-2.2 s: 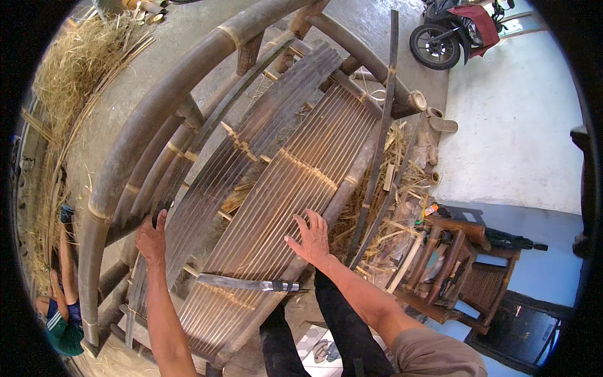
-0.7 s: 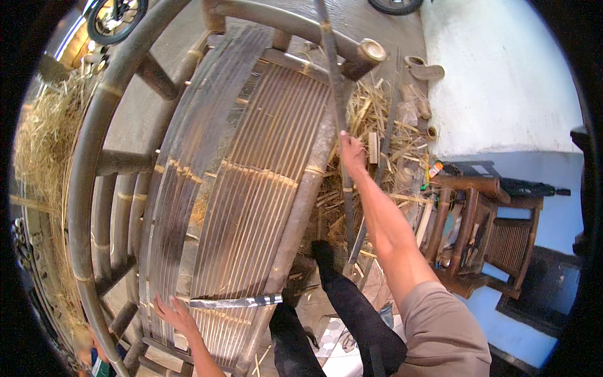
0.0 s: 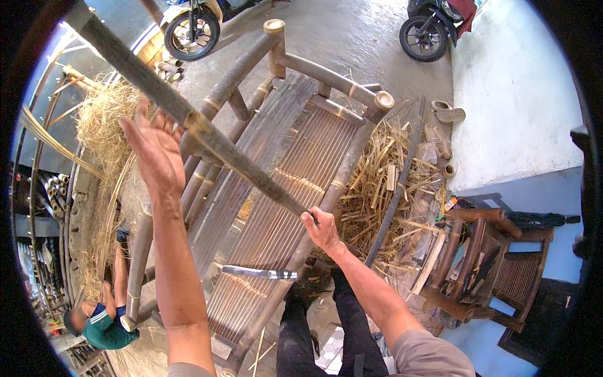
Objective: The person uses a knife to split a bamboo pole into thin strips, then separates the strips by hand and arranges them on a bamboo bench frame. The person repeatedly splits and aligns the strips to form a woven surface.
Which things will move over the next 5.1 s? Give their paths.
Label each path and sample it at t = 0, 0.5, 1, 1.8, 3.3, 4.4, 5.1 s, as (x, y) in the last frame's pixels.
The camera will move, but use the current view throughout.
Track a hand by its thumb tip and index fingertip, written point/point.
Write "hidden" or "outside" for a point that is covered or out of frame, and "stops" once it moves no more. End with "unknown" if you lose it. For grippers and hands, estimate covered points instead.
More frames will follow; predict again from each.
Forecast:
long split bamboo slat: (203, 130) (190, 165) (187, 189) (159, 268) (228, 272) (215, 285) (167, 273)
left hand: (122, 116)/(148, 93) (132, 122)/(152, 118) (130, 151)/(155, 148) (102, 255)/(124, 248) (189, 264)/(207, 260) (181, 276)/(201, 272) (204, 266)/(209, 257)
right hand: (302, 214)/(311, 219) (292, 234)/(301, 238) (110, 137)/(136, 132) (127, 84)/(148, 142) (309, 131)/(314, 160) (390, 75)/(383, 97) (244, 257)/(247, 234)

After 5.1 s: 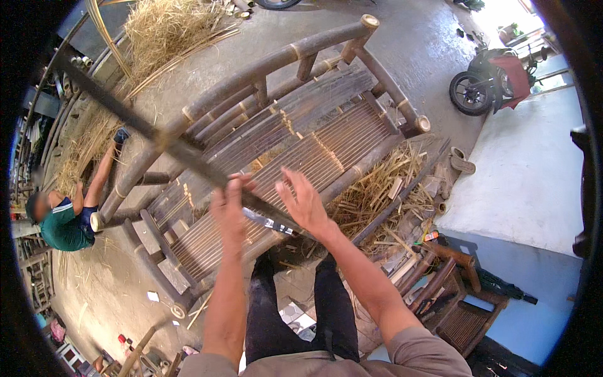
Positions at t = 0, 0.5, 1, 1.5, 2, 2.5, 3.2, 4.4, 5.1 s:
long split bamboo slat: (203, 170) (184, 235) (202, 234) (216, 236) (201, 244) (221, 238) (248, 181) (250, 126) (248, 126)
wide grey bamboo slat: (405, 193) (405, 193) (405, 193) (400, 192) (430, 194) (416, 198) stops
left hand: (234, 181)/(240, 176) (118, 229)/(124, 216) (74, 237)/(79, 222) (53, 222)/(58, 207) (58, 239)/(62, 226) (164, 255)/(170, 247) (208, 213)/(200, 219) (204, 157)/(197, 158) (203, 162)/(200, 150)
right hand: (280, 187)/(285, 170) (244, 242)/(249, 221) (339, 229)/(340, 240) (346, 224)/(339, 228) (379, 245)/(382, 249) (267, 218)/(254, 219) (262, 162)/(255, 168) (288, 195)/(298, 185) (288, 197)/(298, 186)

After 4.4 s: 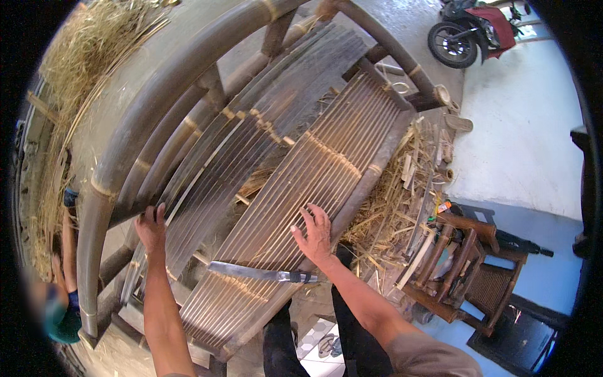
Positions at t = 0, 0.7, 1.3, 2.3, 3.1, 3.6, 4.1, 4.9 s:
machete with taped handle: (264, 274) (264, 274) (264, 274) (264, 274) (264, 274) (264, 274) (265, 275) (377, 289)
long split bamboo slat: (209, 141) (207, 142) (193, 160) (193, 160) (193, 160) (193, 160) hidden hidden
left hand: (162, 207)/(155, 211) (164, 211)/(154, 198) (167, 248)/(154, 248) (160, 255)/(146, 254) (164, 257)/(148, 256) (221, 231)/(201, 214) (297, 207)/(291, 183) (296, 176)/(281, 154)
right hand: (293, 226)/(302, 209) (293, 228)/(302, 210) (298, 224)/(308, 205) (299, 224)/(308, 204) (297, 226)/(306, 205) (289, 229)/(298, 208) (278, 282)/(275, 269) (366, 295)/(367, 293)

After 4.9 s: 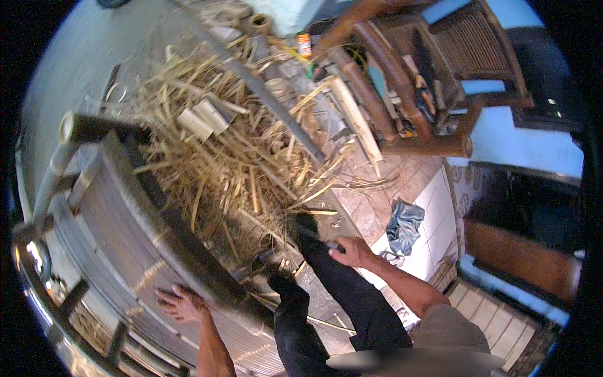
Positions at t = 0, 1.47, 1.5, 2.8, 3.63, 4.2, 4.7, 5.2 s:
machete with taped handle: (330, 245) (407, 72) (407, 72) (407, 72) (407, 72) (407, 72) hidden hidden
knife with wooden handle: hidden hidden hidden (293, 186) (291, 235) (289, 267) (293, 279) (295, 277)
left hand: (173, 286)/(156, 293) (168, 295)/(151, 297) (165, 298)/(150, 302) (174, 282)/(156, 289) (183, 272)/(161, 272) (185, 275)/(164, 270) (179, 289)/(165, 284) (178, 321)/(171, 325)
right hand: (331, 254)/(335, 244) (435, 97)/(440, 94) (437, 102)/(441, 98) (275, 204)/(286, 202) (286, 245)/(291, 249) (286, 284)/(284, 283) (296, 290)/(292, 290) (300, 288)/(296, 289)

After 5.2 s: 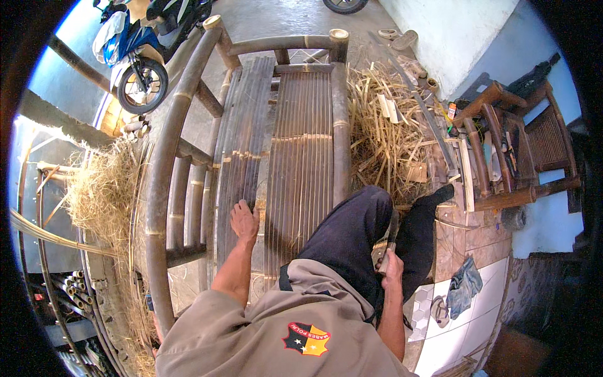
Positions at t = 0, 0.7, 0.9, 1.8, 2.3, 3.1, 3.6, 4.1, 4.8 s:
knife with wooden handle: (392, 236) (390, 233) (391, 233) (348, 148) (339, 144) (404, 79) (385, 128) (431, 116) (416, 202)
thin bamboo strip with dark skin: (256, 156) (251, 154) (250, 154) (248, 155) (283, 177) (278, 161) (399, 152) (387, 167) (395, 76)
thin pale bamboo strip: hidden (249, 174) (248, 174) (246, 169) (338, 161) stops
left hand: (254, 209)/(245, 205) (247, 198)/(244, 200) (247, 199)/(243, 199) (240, 204)/(241, 208) (249, 260)/(247, 264) (255, 235)/(252, 236) (368, 174)/(373, 162) (398, 229)/(401, 210) (364, 0)/(396, 33)
right hand: (389, 248)/(383, 252) (387, 247)/(380, 249) (387, 248)/(381, 250) (365, 175)/(375, 166) (359, 168)/(367, 159) (410, 98)/(419, 96) (397, 173)/(415, 154) (434, 159)/(446, 153) (405, 217)/(413, 214)

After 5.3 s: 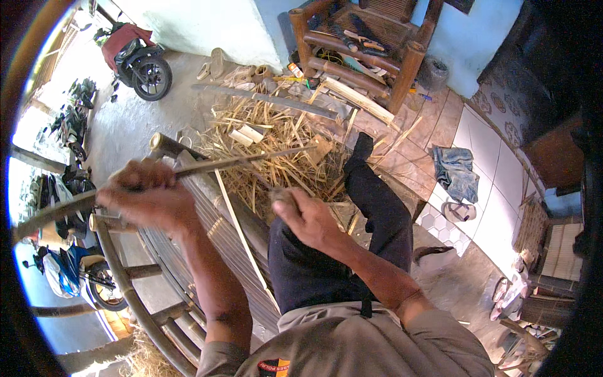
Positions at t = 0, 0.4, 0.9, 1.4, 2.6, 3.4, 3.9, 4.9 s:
knife with wooden handle: (269, 187) (220, 176) (265, 154) (278, 165) (322, 172) (231, 153) (276, 161) (252, 165)
thin bamboo strip with dark skin: (184, 172) (190, 162) (187, 153) (196, 151) (207, 163) (203, 129) (198, 139) (209, 154)
left hand: (87, 196)/(131, 182) (94, 188)/(139, 179) (80, 162)/(121, 170) (80, 145)/(97, 156) (69, 151)/(75, 149) (113, 122)/(153, 134) (102, 137)/(137, 149) (87, 156)/(109, 173)
right hand: (276, 208)/(284, 196) (237, 204)/(251, 197) (264, 176)/(276, 174) (284, 171)/(294, 176) (324, 181)/(334, 185) (234, 182)/(248, 175) (274, 166)/(281, 173) (276, 178)/(284, 181)

